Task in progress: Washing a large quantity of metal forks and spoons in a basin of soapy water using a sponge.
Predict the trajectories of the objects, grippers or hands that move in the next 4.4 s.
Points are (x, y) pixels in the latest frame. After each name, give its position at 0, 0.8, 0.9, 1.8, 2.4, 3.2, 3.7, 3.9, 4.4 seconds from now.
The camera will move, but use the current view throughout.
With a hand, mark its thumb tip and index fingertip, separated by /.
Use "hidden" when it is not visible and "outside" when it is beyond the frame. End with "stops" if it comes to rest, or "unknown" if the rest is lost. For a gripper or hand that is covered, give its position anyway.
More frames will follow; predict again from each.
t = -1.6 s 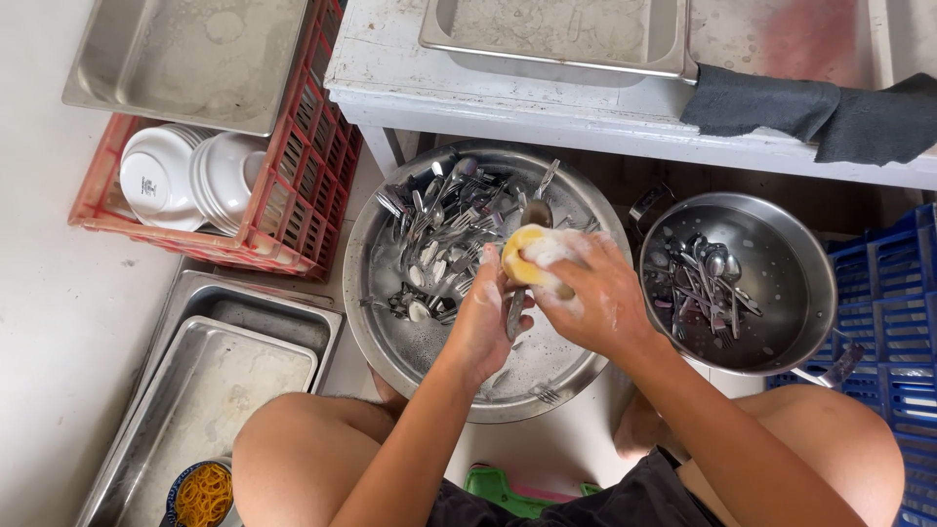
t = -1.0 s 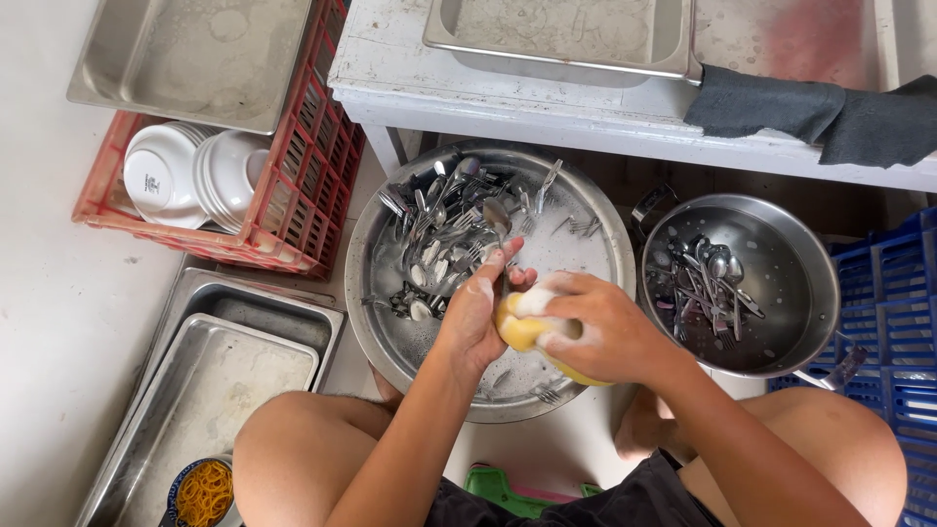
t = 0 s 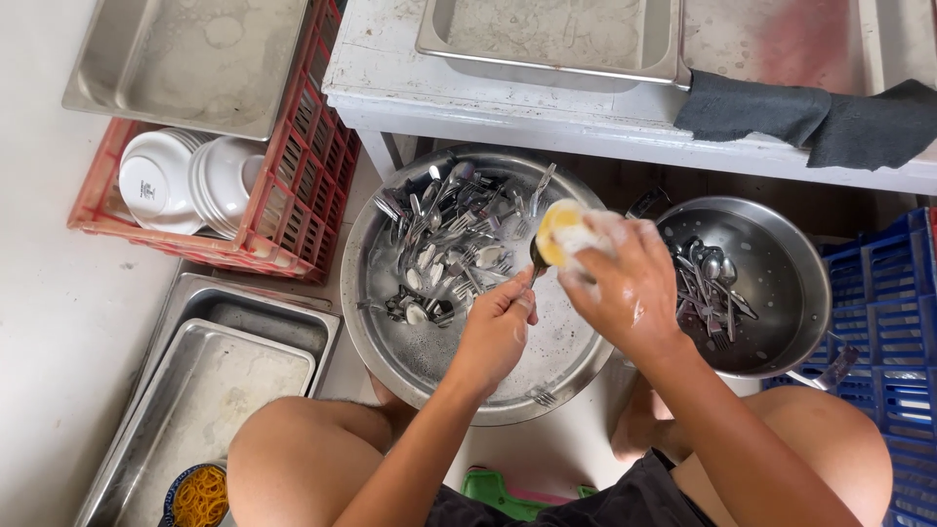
yellow sponge: (565, 234) (593, 300) (599, 290) (561, 285) (617, 278) (602, 295) (597, 301) (594, 299) (589, 275)
metal spoon: (536, 271) (561, 273) (562, 272) (561, 298) (560, 309) (555, 309) (568, 283) (580, 275) (672, 265)
left hand: (522, 300)/(542, 285) (548, 298)/(565, 305) (550, 298)/(566, 301) (529, 289)/(546, 276) (546, 324)/(543, 329) (550, 321)/(552, 333) (565, 288)/(574, 286) (576, 272)/(580, 264) (661, 283)/(665, 269)
right hand: (572, 259)/(581, 263) (576, 266)/(577, 254) (564, 250)/(575, 240) (531, 291)/(552, 254) (602, 243)/(613, 239) (590, 281)/(613, 269) (584, 291)/(609, 280) stops

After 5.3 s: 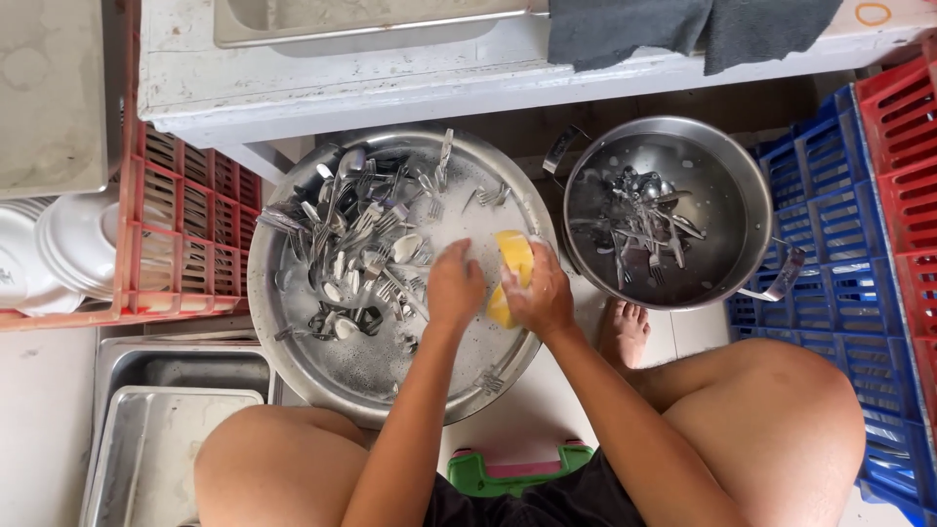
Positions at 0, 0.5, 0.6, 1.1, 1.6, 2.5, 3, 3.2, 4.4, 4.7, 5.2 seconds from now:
yellow sponge: (512, 268) (510, 269) (510, 269) (502, 274) (489, 251) (474, 246) (452, 211) (444, 215) (483, 242) (432, 211) (444, 203)
metal spoon: hidden hidden hidden (460, 234) (449, 271) (404, 258) (419, 257) (418, 262) (420, 226) (417, 234) (412, 246)
left hand: (472, 263)/(470, 242) (481, 278)/(468, 264) (480, 281)/(470, 267) (459, 240)/(451, 239) (446, 297)/(439, 293) (402, 297)/(412, 258) (409, 299)/(426, 265) (407, 290)/(437, 271) (404, 251)/(421, 280) (400, 250)/(427, 271) (390, 258)/(419, 252)
right hand: (504, 270)/(524, 245) (500, 271)/(523, 244) (500, 271)/(522, 244) (493, 277)/(512, 248) (484, 263)/(500, 219) (478, 223)/(474, 196) (466, 254)/(464, 226) (460, 254)/(454, 242) (480, 188)/(453, 201) (428, 249)/(432, 213) (445, 238)/(450, 228)

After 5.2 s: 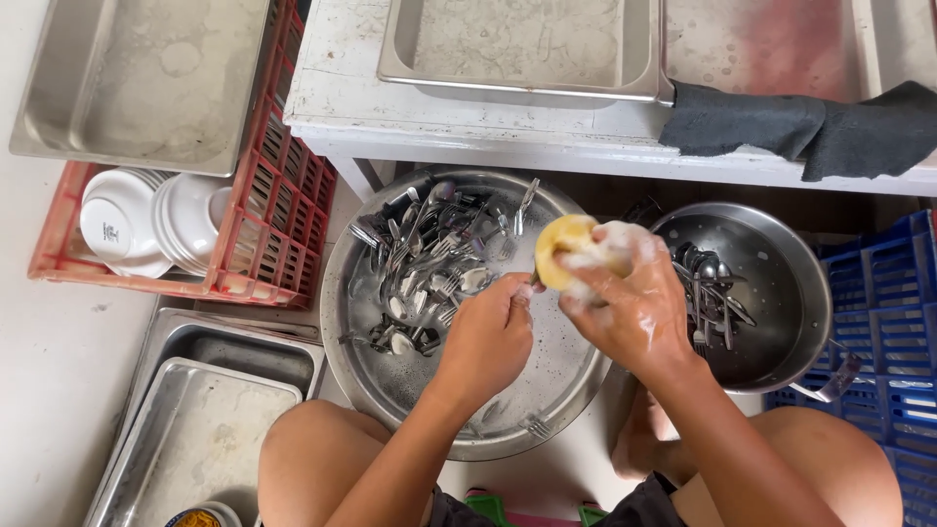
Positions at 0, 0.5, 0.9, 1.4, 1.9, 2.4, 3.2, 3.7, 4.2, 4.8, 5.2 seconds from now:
yellow sponge: (571, 250) (587, 316) (619, 270) (603, 242) (573, 319) (573, 356) (552, 292) (616, 219) (622, 216) (617, 246) (608, 256)
metal spoon: (534, 283) (548, 271) (540, 266) (544, 268) (538, 246) (509, 255) (544, 249) (550, 269) (554, 271) stops
left hand: (517, 290)/(535, 288) (529, 287)/(545, 319) (527, 288)/(540, 293) (524, 287)/(544, 295) (526, 271)/(526, 253) (505, 252)/(530, 244) (522, 273)/(544, 262) (535, 299)/(552, 289) (534, 301)/(551, 287) (528, 292)/(537, 290) (532, 284)/(549, 276)
right hand: (564, 281)/(572, 274) (587, 268)/(554, 278) (630, 234)/(608, 213) (607, 253)/(617, 214) (564, 304)/(549, 272) (564, 341)/(534, 317) (553, 317)/(558, 311) (626, 239)/(625, 225) (634, 237)/(634, 219) (632, 251)/(631, 224) (619, 250)/(618, 225)

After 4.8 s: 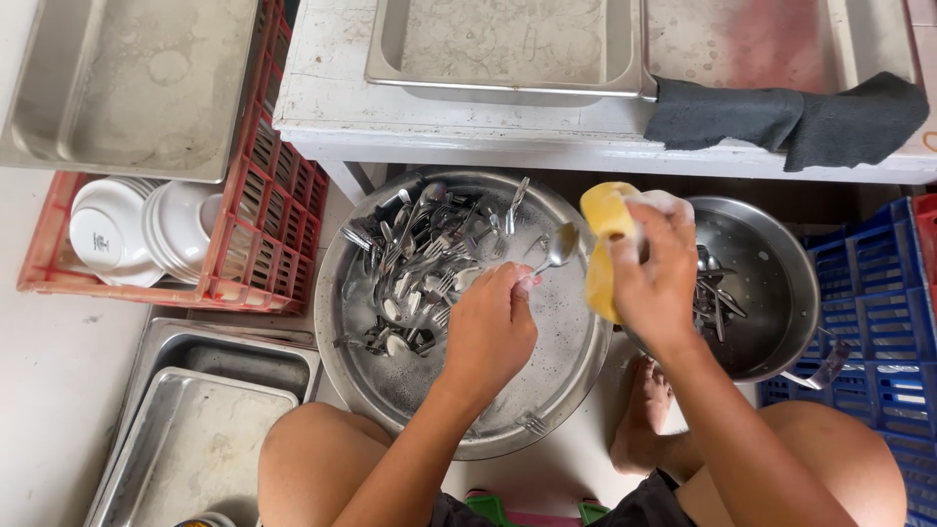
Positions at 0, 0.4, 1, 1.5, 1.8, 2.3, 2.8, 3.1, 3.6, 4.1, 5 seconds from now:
yellow sponge: (606, 239) (598, 249) (583, 283) (575, 316) (573, 315) (573, 313) (573, 314) (572, 315) (572, 313) (577, 280) (565, 294)
metal spoon: (545, 263) (551, 262) (537, 280) (537, 326) (542, 311) (544, 283) (546, 304) (556, 287) (554, 281) (635, 281) hidden
left hand: (520, 287)/(530, 285) (524, 278)/(541, 270) (527, 295)/(529, 297) (541, 338)/(535, 330) (541, 329)/(543, 321) (546, 301)/(546, 296) (541, 320)/(542, 315) (558, 289)/(560, 283) (551, 292)/(555, 296) (623, 295)/(630, 291) (647, 288)/(655, 287)
right hand: (621, 243)/(620, 216) (609, 243)/(607, 219) (594, 273)/(594, 254) (585, 310)/(593, 293) (583, 309)/(593, 293) (586, 306)/(595, 290) (583, 308)/(592, 291) (584, 307)/(593, 290) (583, 304)/(592, 287) (588, 309)/(594, 299) (595, 307)/(602, 292)

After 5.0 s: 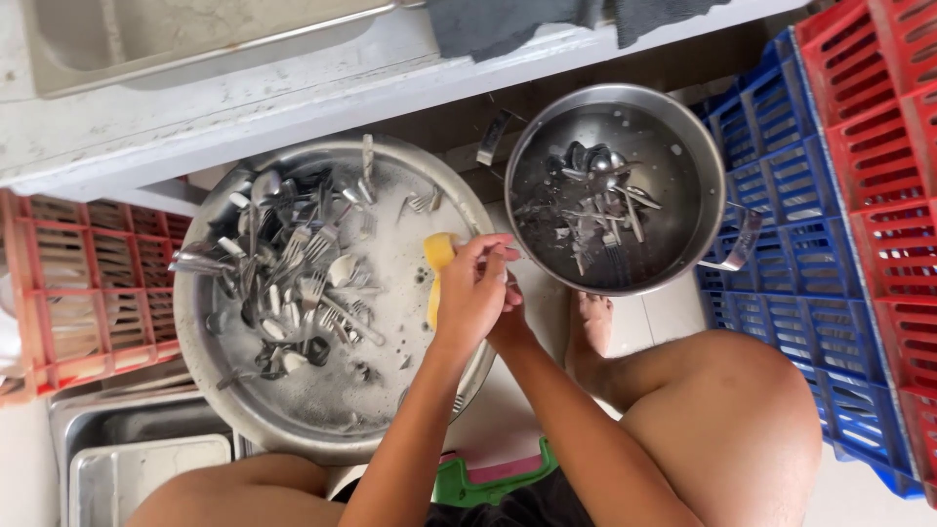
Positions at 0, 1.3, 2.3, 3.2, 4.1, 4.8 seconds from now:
yellow sponge: (438, 268) (438, 290) (412, 275) (318, 290) (299, 243) (320, 296)
metal spoon: hidden hidden (370, 276) (333, 326) (346, 293) (280, 273)
left hand: (499, 250)/(513, 242) (421, 284)/(413, 278) (377, 312)/(393, 303) (331, 335)/(360, 322) (351, 333)/(371, 304) (273, 298)/(305, 269)
right hand: (473, 272)/(478, 251) (445, 279)/(447, 254) (408, 247)/(407, 238) (339, 323)/(306, 307) (321, 238)/(345, 176) (337, 299)/(324, 248)

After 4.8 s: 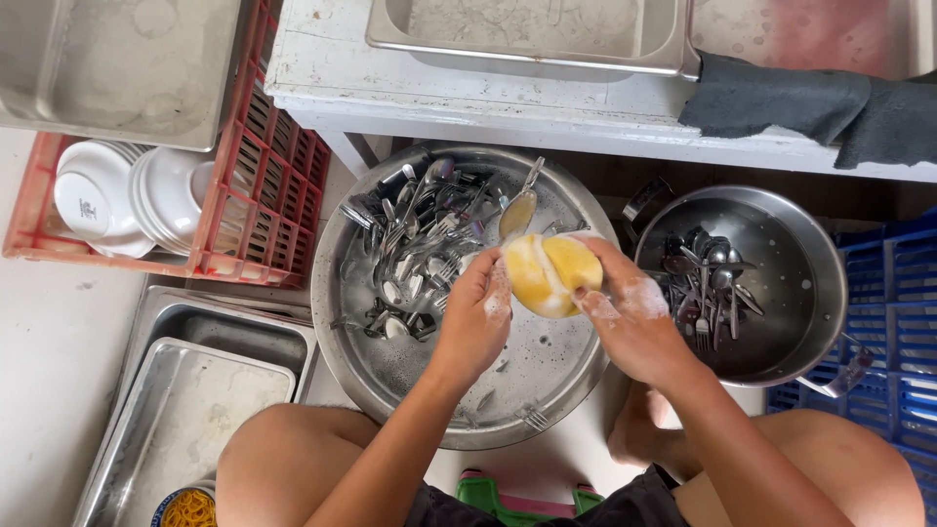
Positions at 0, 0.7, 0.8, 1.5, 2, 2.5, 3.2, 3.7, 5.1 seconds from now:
yellow sponge: (550, 274) (562, 292) (564, 286) (573, 270) (591, 252) (581, 264) (580, 272) (603, 244) (605, 310)
metal spoon: (507, 243) (523, 260) (520, 255) (529, 270) (539, 266) (533, 269) (538, 269) (542, 269) (494, 257)
left hand: (497, 261)/(522, 248) (514, 275)/(531, 269) (508, 273)/(529, 264) (515, 291)/(538, 271) (521, 295)/(546, 285) (522, 273)/(545, 275) (523, 281)/(546, 284) (524, 285)/(546, 291) (491, 238)/(508, 225)
right hand: (576, 282)/(563, 236) (529, 328)/(541, 261) (542, 306)/(551, 248) (547, 301)/(548, 263) (569, 268)/(575, 236) (557, 273)/(564, 245) (546, 297)/(565, 265) (569, 275)/(589, 228) (594, 353)/(588, 296)

